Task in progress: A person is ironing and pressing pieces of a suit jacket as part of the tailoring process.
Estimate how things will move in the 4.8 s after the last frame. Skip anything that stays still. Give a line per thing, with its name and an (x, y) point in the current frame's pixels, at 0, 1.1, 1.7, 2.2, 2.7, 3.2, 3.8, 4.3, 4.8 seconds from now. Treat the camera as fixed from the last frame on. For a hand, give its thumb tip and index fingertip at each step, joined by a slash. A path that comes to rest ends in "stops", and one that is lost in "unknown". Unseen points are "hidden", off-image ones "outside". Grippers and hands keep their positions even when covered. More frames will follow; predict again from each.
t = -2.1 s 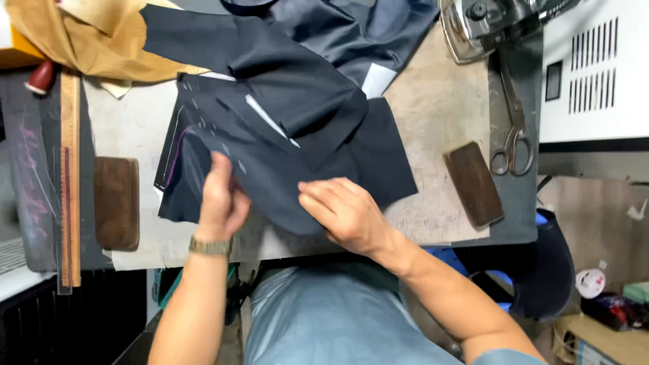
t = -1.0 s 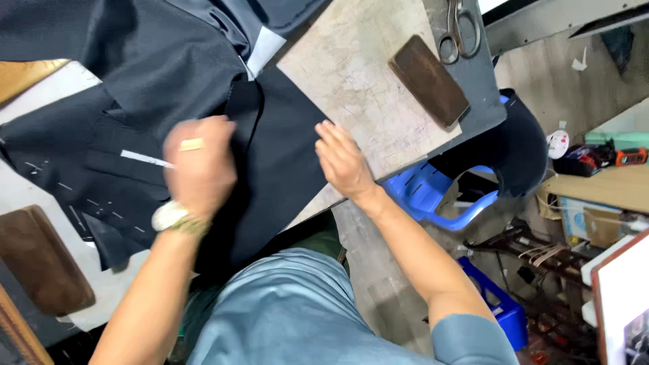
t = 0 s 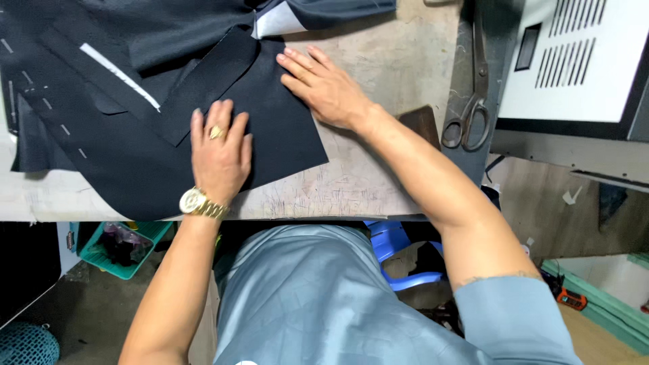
navy lined suit jacket piece: (177, 76) (173, 76) (124, 62) outside (166, 18) (205, 26) (190, 34) (243, 59) (286, 93)
left hand: (248, 135)/(248, 118) (136, 211)/(134, 220) outside/(26, 17) unknown
right hand: (299, 93)/(284, 78) (307, 208)/(307, 200) (174, 259)/(174, 236) outside (328, 177)/(335, 175) (346, 104)/(363, 99) (267, 153)/(269, 143) (181, 158)/(176, 149) (221, 161)/(220, 152)

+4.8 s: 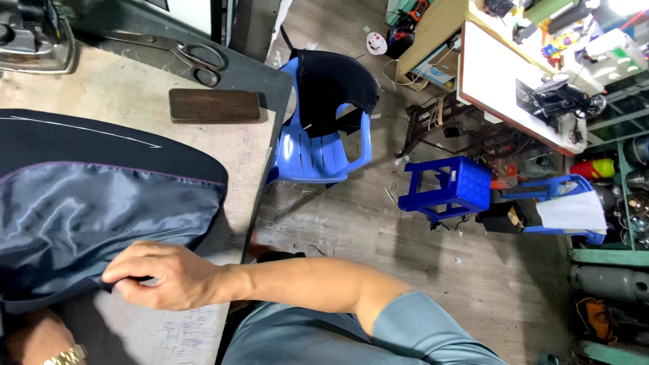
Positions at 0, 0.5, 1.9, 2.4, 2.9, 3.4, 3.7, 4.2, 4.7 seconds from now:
navy lined suit jacket piece: (81, 218) outside (4, 279) (12, 283) (37, 265) (6, 280) outside outside outside
left hand: (29, 188)/(20, 173) outside outside outside outside outside (127, 363)/outside outside (161, 322)/(126, 328)
right hand: (119, 283)/(106, 282) (70, 191)/(70, 178) (122, 344)/(111, 356) (106, 181)/(92, 164) (118, 145)/(108, 120) (70, 127)/(64, 109) (136, 304)/(134, 304) (107, 346)/(97, 349) (150, 324)/(131, 325)

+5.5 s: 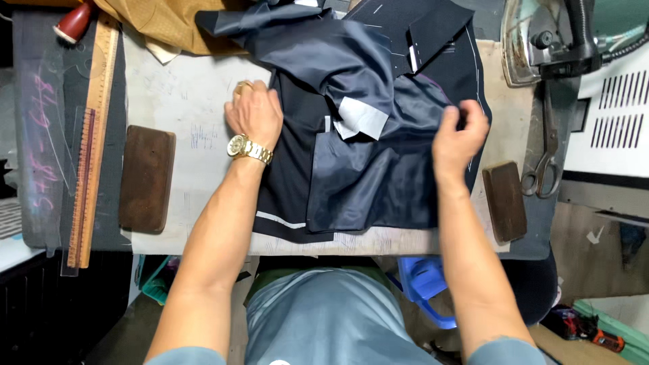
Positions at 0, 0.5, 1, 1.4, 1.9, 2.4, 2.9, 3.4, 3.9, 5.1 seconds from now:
navy lined suit jacket piece: (365, 117) (370, 111) (369, 117) (363, 126) (359, 122) (362, 120) (404, 106) (407, 99) (407, 99) (367, 115)
steam iron with teal hose: (553, 43) (553, 43) (553, 43) (553, 43) (553, 43) (553, 43) (573, 36) (606, 51) (355, 128) (264, 132)
left hand: (272, 92)/(260, 96) (255, 68)/(246, 75) (242, 186)/(235, 191) (277, 148)/(284, 137) (290, 131)/(291, 107) (300, 116)/(308, 102) (340, 148)/(348, 138) (505, 163)/(519, 147) (387, 169)/(386, 163) (268, 151)/(281, 114)
right hand: (451, 108)/(462, 101) (475, 80)/(487, 69) (331, 227)/(326, 224) (308, 232)/(304, 233) (303, 224)/(304, 215) (311, 214)/(317, 202) (567, 72)/(593, 37) (600, 69)/(618, 56) (375, 194)/(395, 161) (324, 150)/(328, 147)

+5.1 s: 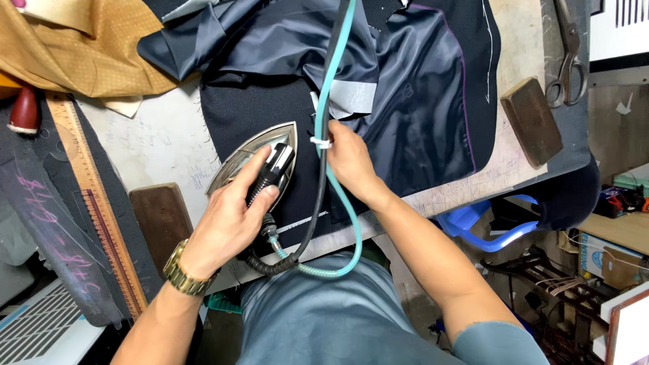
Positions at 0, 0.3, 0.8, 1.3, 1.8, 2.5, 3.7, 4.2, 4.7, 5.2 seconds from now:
navy lined suit jacket piece: (355, 86) (357, 90) (356, 90) (351, 89) (351, 89) (351, 89) (351, 89) (351, 89) (351, 89) (342, 101)
steam iron with teal hose: (262, 170) (294, 158) (313, 132) (318, 127) (308, 129) (225, 203) outside outside stops
brown rectangular pressing block: (164, 228) (164, 228) (164, 228) (164, 228) (164, 228) (164, 228) (172, 223) (278, 144) (208, 187) (181, 207)
left hand: (274, 188)/(270, 142) (299, 164)/(297, 124) (310, 131)/(295, 92) (315, 128)/(296, 88) (307, 133)/(285, 93) (231, 203)/(192, 175) (206, 216)/(162, 214) (305, 150)/(284, 132) (242, 195)/(212, 183) (306, 217)/(302, 203)
right hand: (325, 145)/(328, 141) (335, 142)/(335, 140) (352, 134)/(353, 130) (396, 134)/(399, 121) (409, 134)/(413, 123) (312, 250)/(317, 226) outside outside (460, 164)/(471, 154) (483, 128)/(503, 116)

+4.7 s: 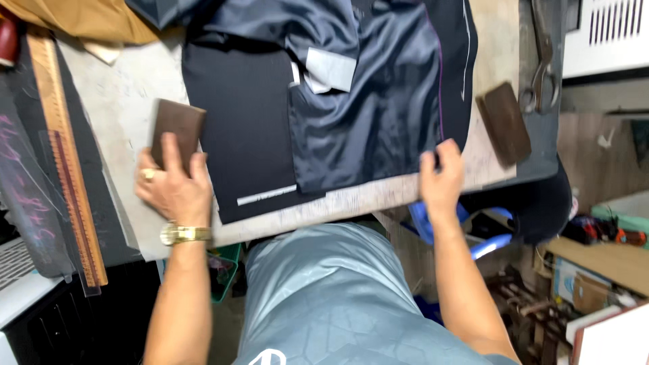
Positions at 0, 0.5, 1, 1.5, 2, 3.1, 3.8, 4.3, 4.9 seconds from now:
navy lined suit jacket piece: (330, 76) (323, 83) (328, 77) (328, 72) (335, 72) (323, 49) (324, 60) stops
brown rectangular pressing block: (174, 144) (143, 159) stops
left hand: (206, 153)/(174, 133) (269, 184)/(266, 168) (320, 135)/(306, 107) unknown
right hand: (427, 152)/(438, 143) (456, 125)/(475, 115) (470, 112)/(479, 102) (479, 115)/(484, 107) (362, 103)/(360, 94) outside (342, 88)/(344, 70) (321, 107)/(323, 93) (325, 116)/(330, 101)

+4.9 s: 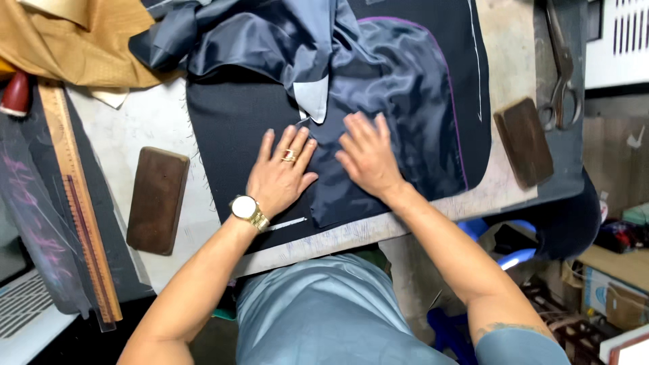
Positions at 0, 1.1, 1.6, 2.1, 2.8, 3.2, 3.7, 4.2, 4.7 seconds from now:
brown rectangular pressing block: (158, 201) (158, 201) (153, 192) (288, 171) (334, 166) (384, 185) (367, 208) (332, 177) (365, 128)
left hand: (315, 169)/(310, 142) (311, 168)/(302, 137) (194, 192)/(158, 172) (305, 186)/(301, 164) (357, 184)/(341, 155) (326, 176)/(331, 164) (314, 166)/(311, 143) (304, 158)/(300, 135) unknown
right hand: (335, 151)/(340, 136) (341, 140)/(345, 121) (339, 161)/(339, 151) (336, 141)/(335, 128) (373, 155)/(374, 142) (378, 171)/(390, 147) (361, 208)/(383, 187) (320, 193)/(340, 174) (343, 140)/(365, 125)

